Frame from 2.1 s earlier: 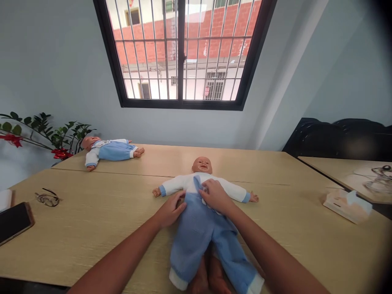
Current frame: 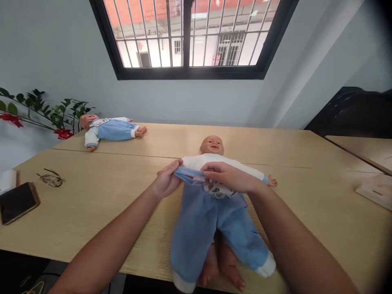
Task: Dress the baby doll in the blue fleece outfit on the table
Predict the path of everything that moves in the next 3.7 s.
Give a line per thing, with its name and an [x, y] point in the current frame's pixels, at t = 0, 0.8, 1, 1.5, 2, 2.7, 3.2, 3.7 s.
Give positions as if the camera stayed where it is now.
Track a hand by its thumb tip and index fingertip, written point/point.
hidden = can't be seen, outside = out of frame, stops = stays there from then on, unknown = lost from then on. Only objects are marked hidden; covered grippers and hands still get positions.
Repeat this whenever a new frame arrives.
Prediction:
blue fleece overalls: [212, 215] [209, 214] [208, 215] [210, 213] [212, 207] [216, 196] [216, 199] [212, 198]
left hand: [181, 161]/[183, 164] [184, 164]/[187, 167] [186, 170]/[190, 180] [190, 176]/[194, 177] [196, 187]/[199, 187] [197, 186]/[201, 185] [201, 210]/[206, 200] [191, 176]/[197, 171]
right hand: [202, 172]/[204, 178] [207, 196]/[203, 188] [201, 193]/[201, 193] [204, 194]/[194, 186] [205, 189]/[206, 189] [219, 182]/[207, 179] [216, 185]/[206, 185] [205, 187]/[192, 174]

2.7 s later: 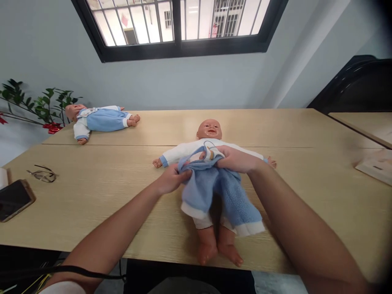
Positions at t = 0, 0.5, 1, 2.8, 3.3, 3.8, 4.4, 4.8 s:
blue fleece overalls: [213, 181] [213, 184] [208, 184] [215, 204] [228, 265] [240, 275] [221, 260] [220, 248]
baby doll in white clothes: [211, 168] [211, 168] [211, 168] [211, 168] [211, 168] [211, 168] [208, 161] [209, 157]
left hand: [193, 173]/[198, 171] [198, 196]/[203, 186] [186, 163]/[193, 157] [194, 200]/[205, 185] outside [215, 290]/[218, 279] [199, 270]/[198, 264] [196, 249]/[197, 243]
right hand: [216, 167]/[203, 165] [213, 170]/[203, 171] [201, 173]/[186, 161] [211, 207]/[203, 202] [193, 210]/[192, 213] [225, 210]/[236, 218] [200, 173]/[202, 167] [176, 185]/[191, 190]

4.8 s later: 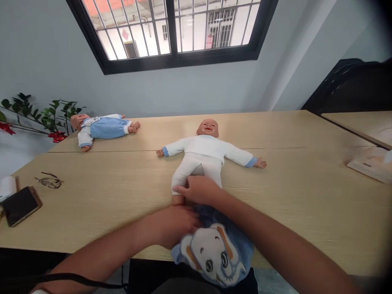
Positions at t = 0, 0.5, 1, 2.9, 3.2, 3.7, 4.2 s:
blue fleece overalls: [216, 245] [220, 251] [217, 248] [189, 196] [186, 192] [199, 175] [200, 174]
left hand: [193, 247]/[194, 242] [199, 252]/[198, 246] [195, 250]/[194, 246] [179, 181]/[174, 169] [176, 181]/[171, 168] [169, 180]/[167, 171] [172, 201]/[166, 191]
right hand: [174, 187]/[189, 192] [176, 182]/[182, 181] [182, 170]/[174, 178] [205, 162]/[189, 172] [191, 182]/[189, 172] [229, 149]/[227, 151] [230, 153]/[226, 157]

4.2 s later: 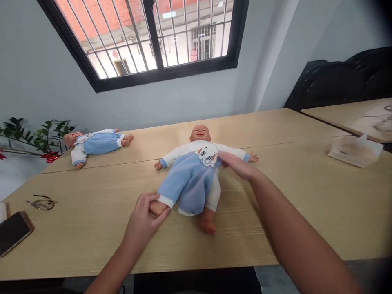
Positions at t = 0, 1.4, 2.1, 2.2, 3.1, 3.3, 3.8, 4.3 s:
blue fleece overalls: [192, 178] [200, 191] [200, 190] [200, 192] [196, 188] [199, 187] [199, 185] [202, 207]
left hand: [166, 207]/[160, 198] [205, 175]/[203, 148] [204, 169]/[209, 167] [206, 183]/[211, 176] [200, 165]/[205, 162] [204, 187]/[213, 174] [200, 179]/[210, 171] [201, 202]/[210, 199]
right hand: [217, 154]/[214, 159] [217, 156]/[210, 159] [213, 159]/[206, 155] [212, 162]/[206, 160] [206, 183]/[204, 181] [216, 172]/[210, 170] [217, 167]/[210, 167] [213, 211]/[213, 194]

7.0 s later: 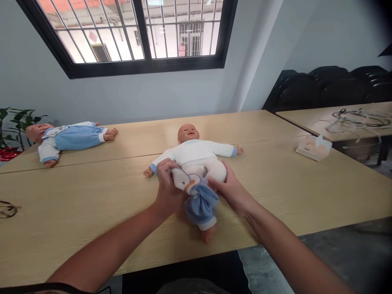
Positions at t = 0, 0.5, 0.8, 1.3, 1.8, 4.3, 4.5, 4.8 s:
blue fleece overalls: [200, 199] [201, 197] [201, 196] [201, 194] [204, 191] [208, 187] [208, 185] [212, 183]
left hand: [195, 182]/[177, 168] [192, 178]/[184, 166] [197, 191]/[190, 187] [191, 200]/[198, 201] [204, 206]/[207, 197] [217, 219]/[213, 205] [223, 220]/[219, 202] [227, 215]/[241, 205]
right hand: [208, 177]/[217, 158] [206, 175]/[214, 156] [207, 174]/[215, 158] [206, 176]/[214, 165] [207, 176]/[215, 169] unknown

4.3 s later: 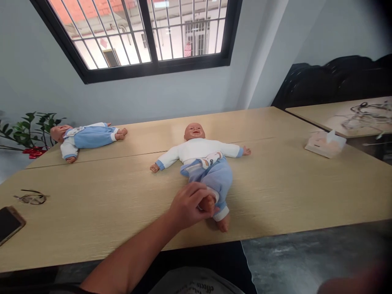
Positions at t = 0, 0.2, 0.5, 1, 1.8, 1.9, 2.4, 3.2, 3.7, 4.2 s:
blue fleece overalls: [209, 180] [210, 178] [214, 177] [208, 173] [208, 176] [208, 176] [208, 169] [214, 163] [220, 162] [240, 177]
baby doll in white clothes: [202, 158] [203, 157] [204, 157] [203, 158] [202, 159] [202, 159] [200, 159] [203, 161] [205, 162] [215, 170]
left hand: [218, 209]/[214, 196] [223, 210]/[220, 193] [228, 205]/[241, 196] [191, 152]/[190, 154] [185, 173]/[185, 170] [184, 172]/[184, 169] [196, 178]/[195, 174] [195, 174]/[196, 170] [200, 174]/[199, 172] unknown

